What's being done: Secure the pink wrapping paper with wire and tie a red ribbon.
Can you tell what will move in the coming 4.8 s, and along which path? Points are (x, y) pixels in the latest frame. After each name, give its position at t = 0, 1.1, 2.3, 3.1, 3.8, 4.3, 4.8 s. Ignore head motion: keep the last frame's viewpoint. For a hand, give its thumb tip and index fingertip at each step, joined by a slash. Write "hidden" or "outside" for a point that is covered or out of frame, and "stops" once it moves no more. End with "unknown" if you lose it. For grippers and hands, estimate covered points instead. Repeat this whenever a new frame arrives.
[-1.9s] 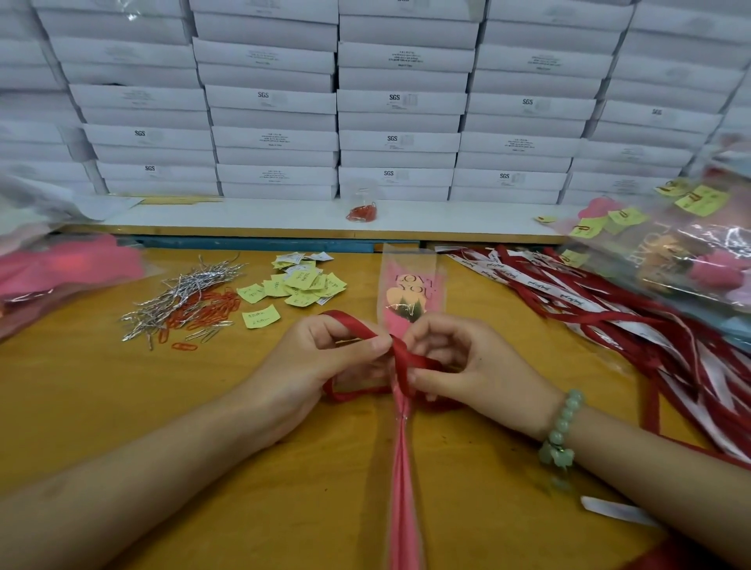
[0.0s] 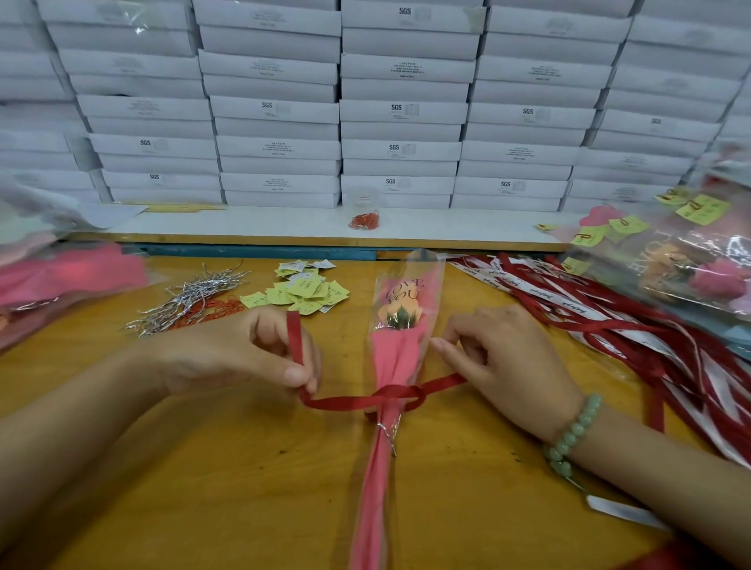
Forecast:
red ribbon: (393, 396) (373, 439) (387, 431) (395, 424) (388, 428) (392, 408) (386, 403)
left hand: (310, 393)/(307, 373) (345, 367)/(344, 400) (346, 374)/(363, 345) (376, 385)/(380, 398) (394, 367)/(423, 379) (391, 387)/(413, 401) (399, 385)/(417, 398)
right hand: (431, 341)/(450, 362) (413, 460)/(432, 437) (473, 418)/(469, 423) (445, 419)/(447, 419) (435, 416)/(438, 414) (411, 366)/(416, 351) (412, 353)/(395, 354)

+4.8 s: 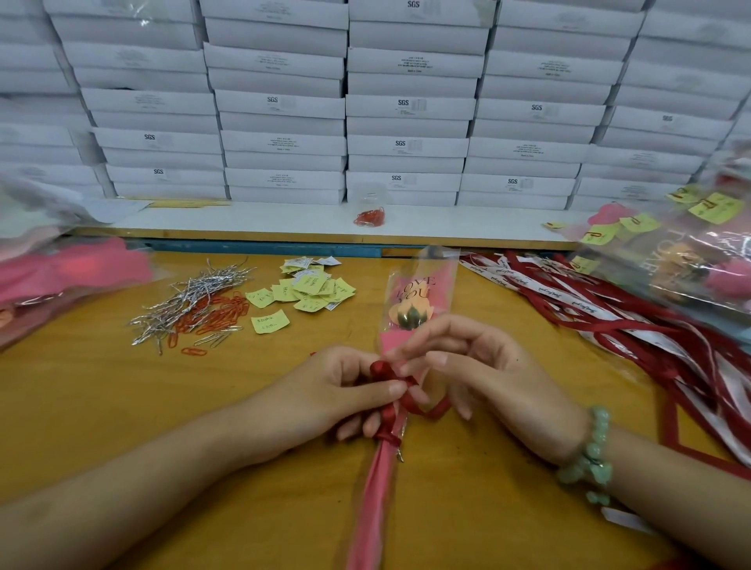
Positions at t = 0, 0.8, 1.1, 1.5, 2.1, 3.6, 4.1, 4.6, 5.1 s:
red ribbon: (395, 402) (392, 389) (400, 383) (395, 391) (405, 390) (436, 377) (443, 378) (435, 380) (401, 509)
left hand: (408, 384)/(427, 397) (401, 365)/(398, 380) (398, 377)/(398, 369) (404, 382)/(401, 368) (406, 391)/(404, 379) (406, 404)/(403, 394) (400, 402)/(397, 389) (384, 346)/(398, 356) (394, 367)/(420, 340)
right hand: (422, 351)/(405, 353) (409, 375)/(419, 379) (418, 358)/(428, 368) (397, 403)/(410, 397) (401, 393)/(410, 365) (454, 316)/(454, 342) (462, 311)/(472, 355) (443, 337)/(426, 340) (430, 382)/(402, 414)

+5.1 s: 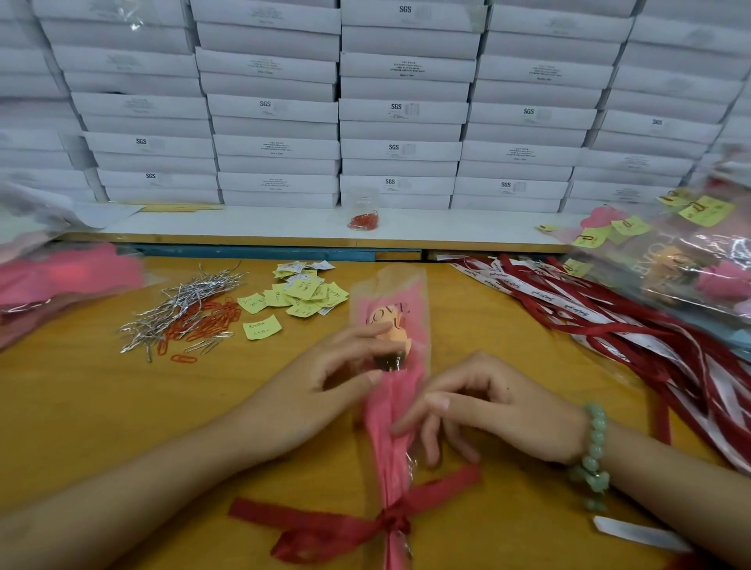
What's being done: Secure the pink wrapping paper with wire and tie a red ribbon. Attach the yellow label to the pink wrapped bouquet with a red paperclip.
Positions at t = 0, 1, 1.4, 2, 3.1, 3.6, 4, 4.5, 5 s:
pink wrapped rose bouquet: (391, 429) (413, 456) (412, 456) (410, 455) (404, 460) (403, 456) (406, 459) (411, 463) (413, 463)
yellow paper label: (262, 328) (262, 328) (269, 328) (276, 325) (337, 317) (365, 308) (385, 318) (381, 328) (380, 333)
left hand: (385, 373)/(412, 346) (256, 298)/(265, 297) (270, 334)/(275, 326) (269, 321)/(269, 326) (335, 310)/(335, 286) (358, 314)/(354, 305) (242, 233)/(268, 224) (204, 332)/(204, 332) (212, 323)/(218, 322)
right hand: (421, 388)/(393, 422) (431, 348)/(428, 305) (433, 347)/(429, 309) (430, 350)/(427, 310) (436, 298)/(432, 270) (364, 307)/(368, 302) (386, 310)/(395, 330) (384, 324)/(384, 311) (382, 331)/(381, 321)

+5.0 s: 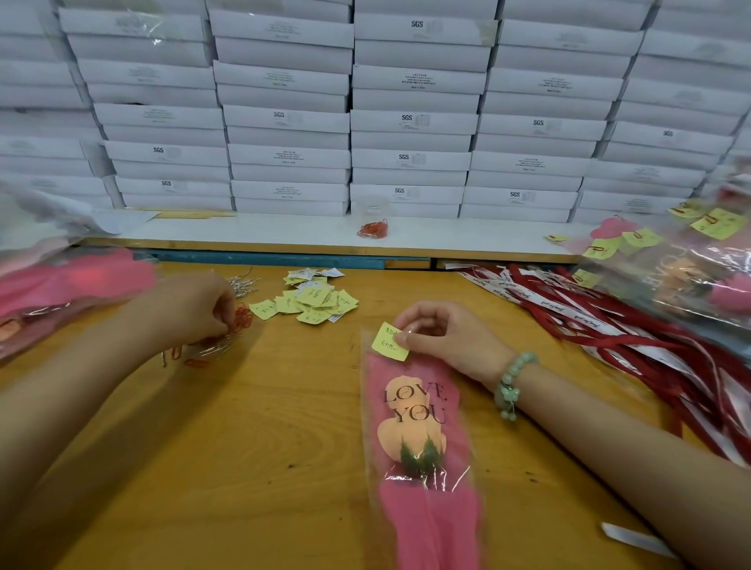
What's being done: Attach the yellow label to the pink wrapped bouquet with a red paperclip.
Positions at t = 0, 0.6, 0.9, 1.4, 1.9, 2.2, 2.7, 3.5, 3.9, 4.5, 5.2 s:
pink wrapped rose bouquet: (421, 472) (419, 472) (414, 476) (409, 479) (408, 480) (409, 480) (408, 479) (407, 481) (404, 480) (402, 482) (397, 481)
yellow paper label: (391, 342) (392, 343) (388, 350) (382, 354) (387, 347) (386, 348) (387, 350) (385, 352) (384, 350) (382, 352) (376, 349)
red paperclip: hidden hidden (384, 329) (380, 337) (401, 321) (402, 318) (396, 321) (390, 327) (389, 322) (382, 328) (376, 335)
left hand: (224, 328)/(231, 327) (327, 293)/(322, 292) (393, 333)/(389, 340) (386, 340)/(384, 346) (376, 339)/(385, 333) (377, 340)/(387, 329) (378, 342)/(388, 332) (380, 341)/(386, 332) (379, 336)/(384, 329) (377, 338)/(375, 334) (372, 336)/(371, 327)
right hand: (391, 339)/(391, 330) (391, 332)/(386, 323) (386, 333)/(389, 318) (385, 324)/(383, 328) (403, 304)/(399, 311) (405, 300)/(405, 308) (394, 318)/(389, 301) (391, 326)/(386, 309) (393, 317)/(389, 311) (384, 322)/(383, 317) (383, 324)/(378, 321)

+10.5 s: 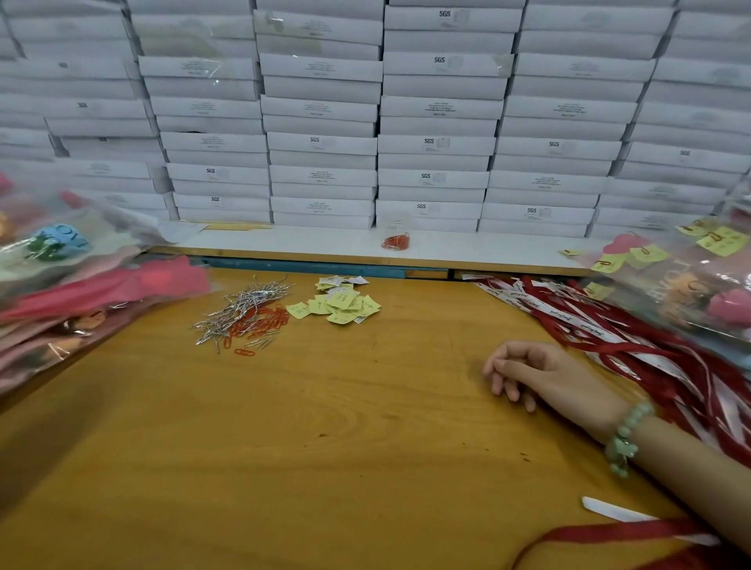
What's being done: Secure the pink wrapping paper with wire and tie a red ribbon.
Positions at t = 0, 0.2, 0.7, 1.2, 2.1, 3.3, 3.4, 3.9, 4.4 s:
pink wrapped rose bouquet: (76, 296) (76, 296) (76, 296) hidden hidden (403, 355) (406, 357) (415, 366) (412, 365)

